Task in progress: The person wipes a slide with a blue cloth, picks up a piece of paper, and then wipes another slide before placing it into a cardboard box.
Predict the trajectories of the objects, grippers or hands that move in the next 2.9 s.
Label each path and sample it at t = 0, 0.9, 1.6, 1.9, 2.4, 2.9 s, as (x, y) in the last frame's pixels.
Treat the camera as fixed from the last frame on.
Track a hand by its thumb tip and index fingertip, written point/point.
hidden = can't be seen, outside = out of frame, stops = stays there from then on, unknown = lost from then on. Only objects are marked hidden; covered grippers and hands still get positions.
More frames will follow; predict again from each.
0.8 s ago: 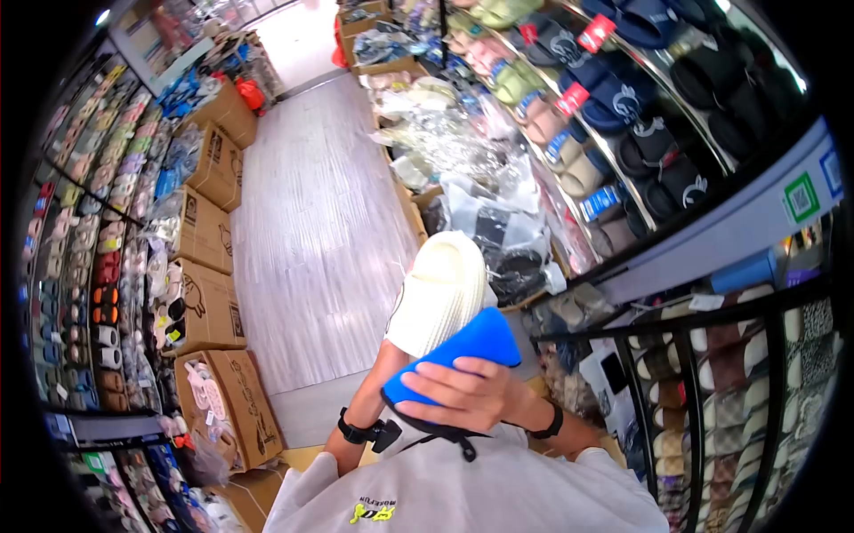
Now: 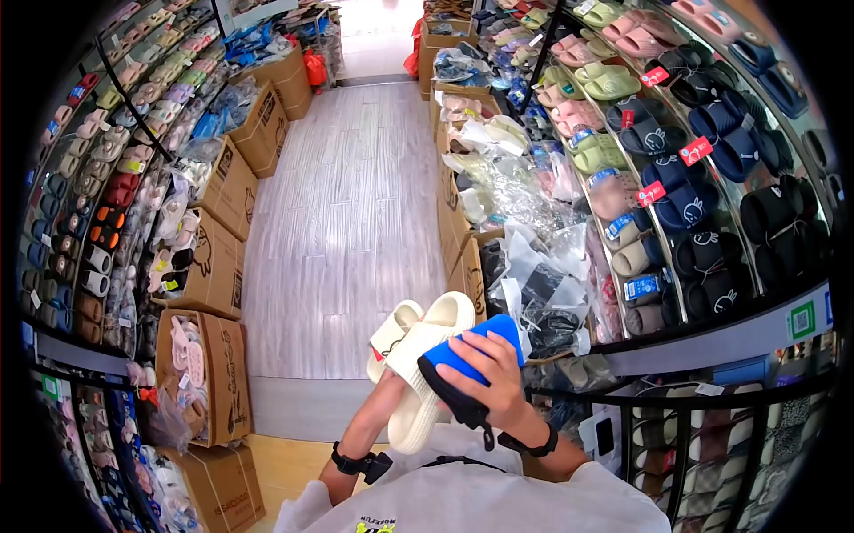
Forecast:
pair of cream slides: (424, 357) (535, 378) (578, 414) (577, 408) (570, 421) (550, 429)
blue cloth with black trim: (471, 362) (582, 451) (643, 459) (619, 476) (610, 473) (597, 473)
left hand: (413, 354)/(423, 337) (527, 391)/(529, 369) (575, 422)/(574, 398) (567, 420)/(560, 396) (558, 437)/(550, 409) (540, 448)/(526, 418)
right hand: (439, 394)/(431, 371) (564, 475)/(556, 486) (624, 479)/(628, 481) (604, 499)/(602, 505) (597, 491)/(591, 501) (582, 494)/(580, 505)

